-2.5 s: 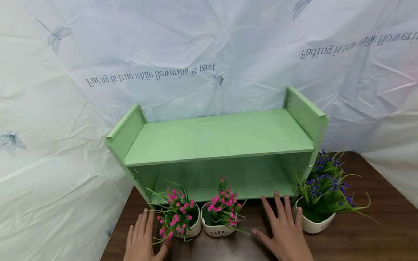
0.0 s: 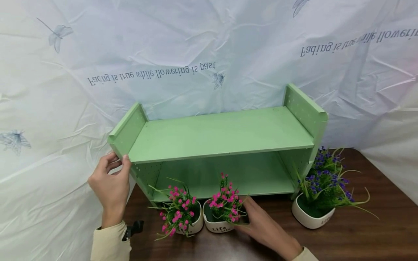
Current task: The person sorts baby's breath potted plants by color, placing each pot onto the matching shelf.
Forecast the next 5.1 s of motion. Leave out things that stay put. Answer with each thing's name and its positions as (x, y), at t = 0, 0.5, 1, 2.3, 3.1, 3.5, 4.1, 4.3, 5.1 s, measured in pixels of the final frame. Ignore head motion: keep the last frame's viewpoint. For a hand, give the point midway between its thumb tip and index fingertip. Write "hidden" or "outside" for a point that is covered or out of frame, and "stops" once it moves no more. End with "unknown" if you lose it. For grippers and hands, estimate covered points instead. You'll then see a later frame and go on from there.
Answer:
pink flowers in white pot: (222, 210) (222, 211) (220, 212) (217, 215) (218, 215) (220, 215) (222, 214) (225, 212) (241, 198)
right hand: (235, 215) (231, 211) (227, 210) (216, 218) (218, 216) (220, 216) (221, 216) (222, 214) (238, 203)

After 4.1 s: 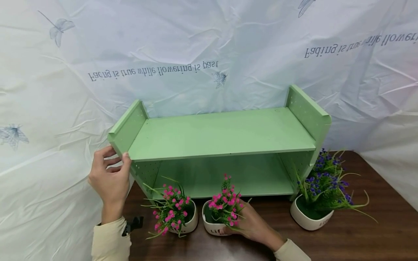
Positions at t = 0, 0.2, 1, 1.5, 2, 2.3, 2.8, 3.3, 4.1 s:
pink flowers in white pot: (221, 213) (224, 212) (240, 198) (252, 188) (261, 182) (262, 180) (263, 176) (261, 172) (259, 171)
right hand: (220, 216) (221, 214) (238, 203) (252, 192) (260, 183) (262, 183) (267, 174) (271, 175) (265, 174)

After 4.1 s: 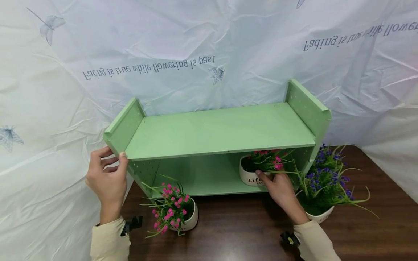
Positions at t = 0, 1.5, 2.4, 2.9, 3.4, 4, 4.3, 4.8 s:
pink flowers in white pot: (176, 210) (176, 210) (176, 210) (172, 212) (169, 216) stops
right hand: (264, 171) (219, 207) (189, 214) (185, 213) (171, 222) (165, 220) (169, 222) (177, 222)

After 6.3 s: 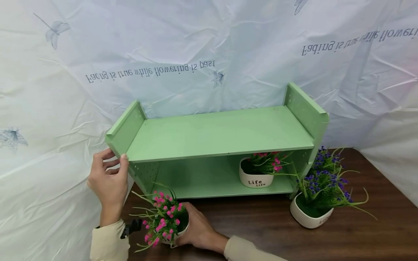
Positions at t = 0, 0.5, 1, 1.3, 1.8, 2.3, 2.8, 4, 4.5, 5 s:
pink flowers in white pot: (167, 220) (176, 216) (184, 195) (187, 187) (186, 182) (187, 178) (186, 176) (182, 175) stops
right hand: (173, 226) (179, 219) (190, 200) (193, 191) (192, 186) (193, 180) (194, 177) (188, 176) stops

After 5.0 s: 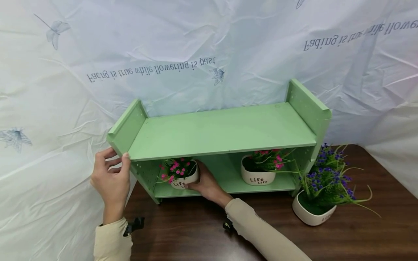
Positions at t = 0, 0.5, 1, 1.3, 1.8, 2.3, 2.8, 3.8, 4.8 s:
purple flowers in white pot: (319, 197) (319, 197) (319, 197) (319, 197) (319, 197) (319, 197) (319, 197) (289, 213) (259, 215)
right hand: (190, 174) (204, 178) (238, 205) (271, 215) (325, 221) (345, 210) (336, 209) (309, 212) (266, 216)

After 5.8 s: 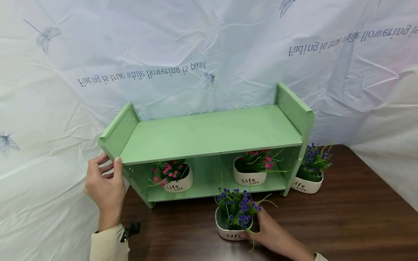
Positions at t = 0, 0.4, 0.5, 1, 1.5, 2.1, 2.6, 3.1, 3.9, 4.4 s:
purple flowers in white pot: (235, 215) (233, 217) (233, 217) (233, 217) (233, 217) (234, 216) (234, 213) (236, 210) (238, 189) hidden
right hand: (244, 217) (245, 221) (243, 221) (236, 225) (235, 225) (235, 222) (235, 219) (236, 216) (239, 199) unknown

